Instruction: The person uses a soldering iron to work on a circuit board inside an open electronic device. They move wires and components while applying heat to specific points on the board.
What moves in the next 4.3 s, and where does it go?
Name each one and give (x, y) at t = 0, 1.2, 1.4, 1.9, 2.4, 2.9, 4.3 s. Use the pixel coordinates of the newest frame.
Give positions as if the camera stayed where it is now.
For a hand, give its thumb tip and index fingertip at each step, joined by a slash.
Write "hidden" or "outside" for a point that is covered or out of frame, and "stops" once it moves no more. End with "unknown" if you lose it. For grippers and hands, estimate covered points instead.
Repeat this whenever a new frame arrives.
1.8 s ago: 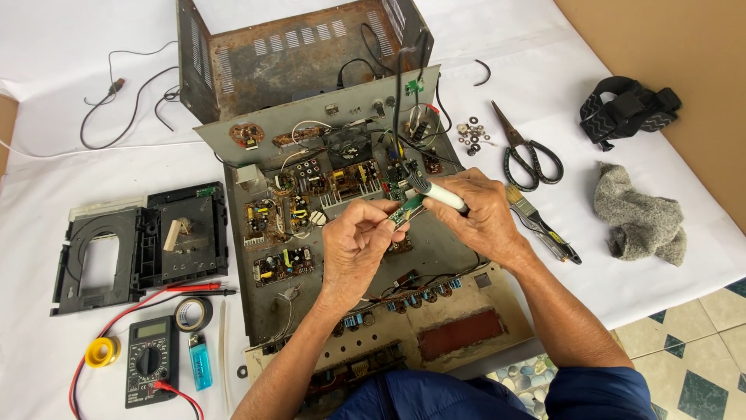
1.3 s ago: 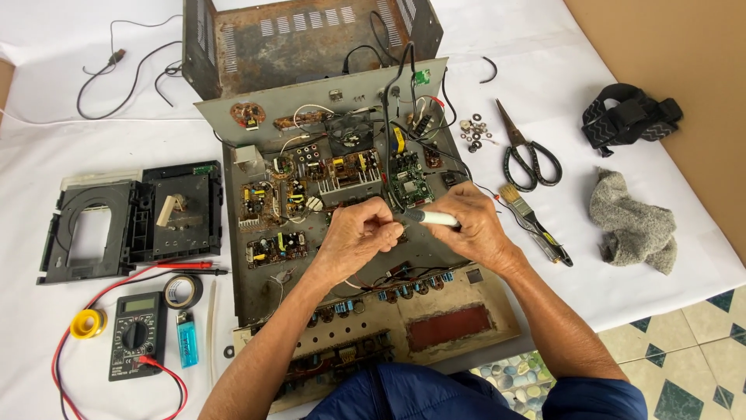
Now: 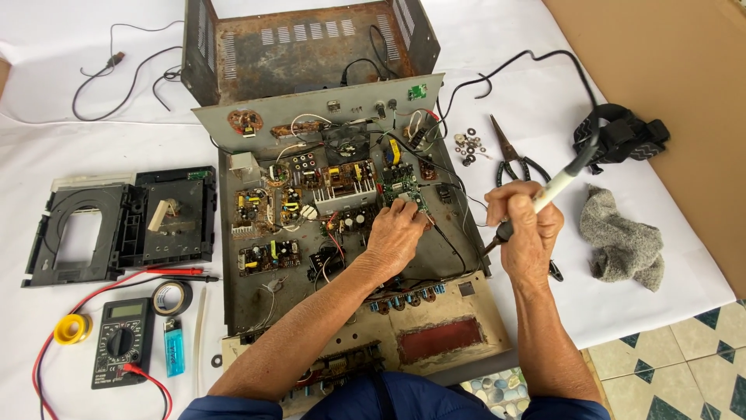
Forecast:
white-handled soldering iron: (539, 203) (445, 160) (432, 163) (447, 166) (451, 164) (438, 170) (435, 177)
small circuit board: (420, 219) (433, 237) stops
left hand: (413, 235)/(418, 223) (343, 245)/(340, 210) (347, 243)/(339, 212) (337, 250)/(338, 214) (334, 245)/(338, 213) (328, 239)/(336, 215) (325, 235)/(333, 217)
right hand: (524, 191)/(494, 192) (426, 162)/(421, 156) (412, 168)/(409, 158) (425, 167)/(424, 158) (428, 164)/(426, 158) (421, 172)/(418, 164) (412, 184)/(416, 177)

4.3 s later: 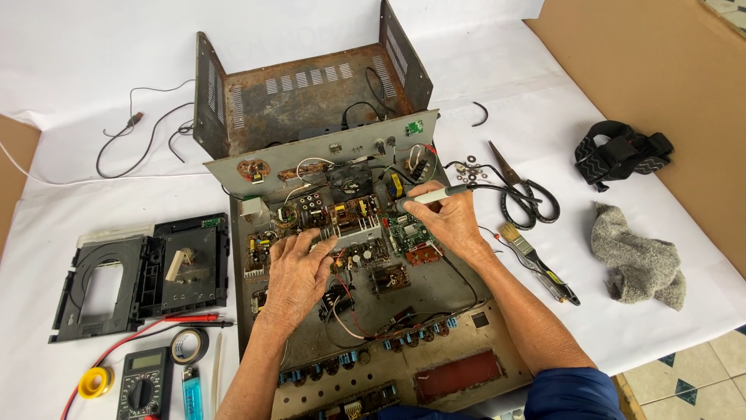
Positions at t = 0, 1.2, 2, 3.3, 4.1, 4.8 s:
white-handled soldering iron: (427, 197) (414, 208) (415, 206) stops

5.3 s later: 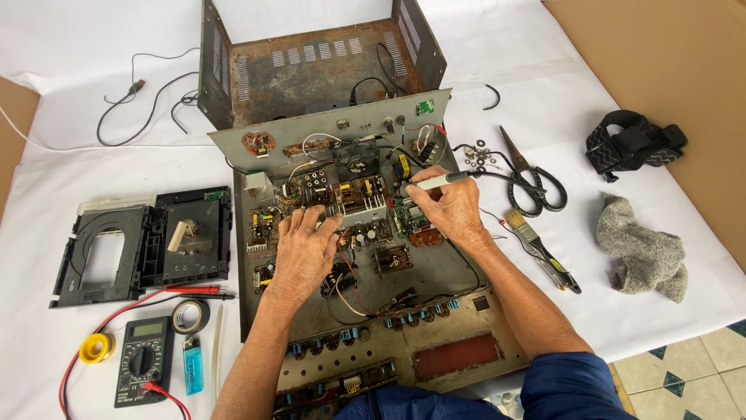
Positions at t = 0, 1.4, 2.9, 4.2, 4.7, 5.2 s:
white-handled soldering iron: (428, 183) (428, 184) (428, 185) (436, 179) (431, 183) (435, 199)
right hand: (410, 186)/(415, 181) (410, 185)/(414, 180) (409, 187)/(413, 181) (415, 184)/(418, 179) (413, 189)/(414, 185) (410, 203)/(412, 202)

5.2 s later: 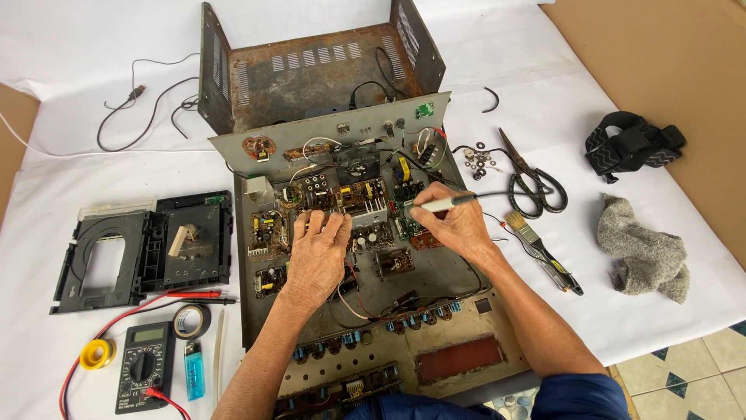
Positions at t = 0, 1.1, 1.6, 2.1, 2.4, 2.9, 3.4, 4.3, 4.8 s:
white-handled soldering iron: (436, 205) (440, 234) (441, 239) (447, 237) (450, 237) (461, 224) (453, 219) (429, 207) (422, 209)
right hand: (412, 210)/(413, 209) (412, 218)/(411, 222) (409, 224)/(412, 225) (417, 222)/(418, 229) (419, 224)/(421, 231) (428, 212)/(430, 221) (420, 219)/(422, 219) (404, 217)/(406, 204) (399, 218)/(401, 208)

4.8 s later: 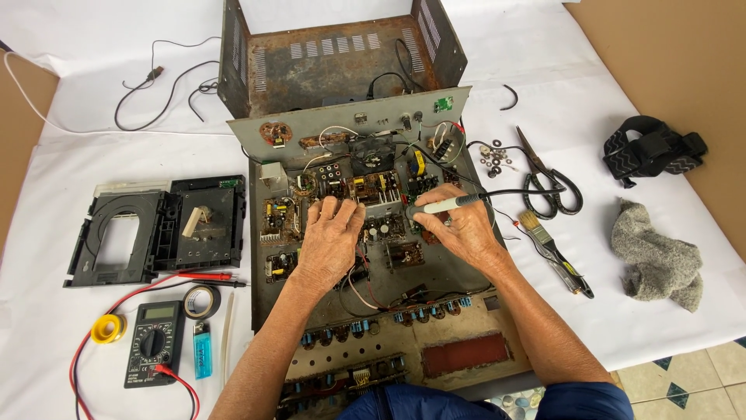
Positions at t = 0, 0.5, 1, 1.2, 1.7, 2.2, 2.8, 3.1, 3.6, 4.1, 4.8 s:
white-handled soldering iron: (438, 207) (439, 206) (439, 205) (439, 205) (439, 205) (441, 211) (439, 212) (435, 216) (433, 218) (441, 218) (457, 228)
right hand: (414, 214)/(416, 204) (413, 213)/(417, 202) (413, 209)/(417, 198) (413, 209)/(417, 198) (414, 212)/(418, 200) (415, 214)/(419, 205) (412, 217)/(416, 205) (410, 221)/(414, 209) (409, 223)/(412, 213) (417, 223)/(421, 212) (426, 235)/(429, 224)

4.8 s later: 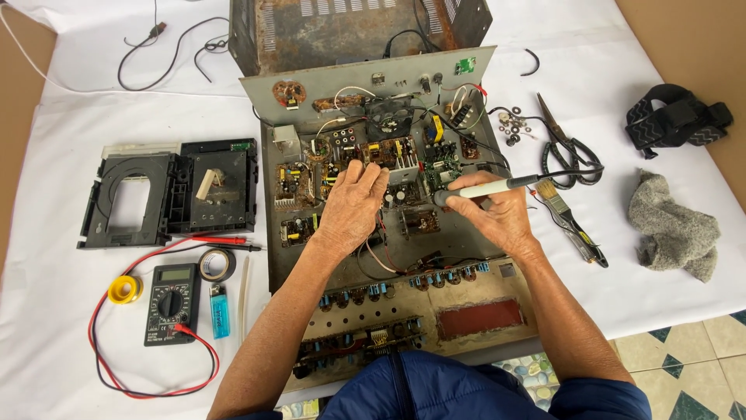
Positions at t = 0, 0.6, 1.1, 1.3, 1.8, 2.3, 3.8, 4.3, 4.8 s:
white-handled soldering iron: (478, 190) (464, 203) (443, 237) (445, 241) (444, 237) (456, 237) (451, 236) (453, 234) (461, 234)
right hand: (445, 197)/(449, 186) (437, 212)/(437, 195) (423, 235)/(417, 227) (421, 243)/(425, 229) (415, 224)/(429, 229) (423, 222)/(434, 223) (419, 223)/(431, 223) (419, 220)/(431, 219) (425, 222)/(436, 219)

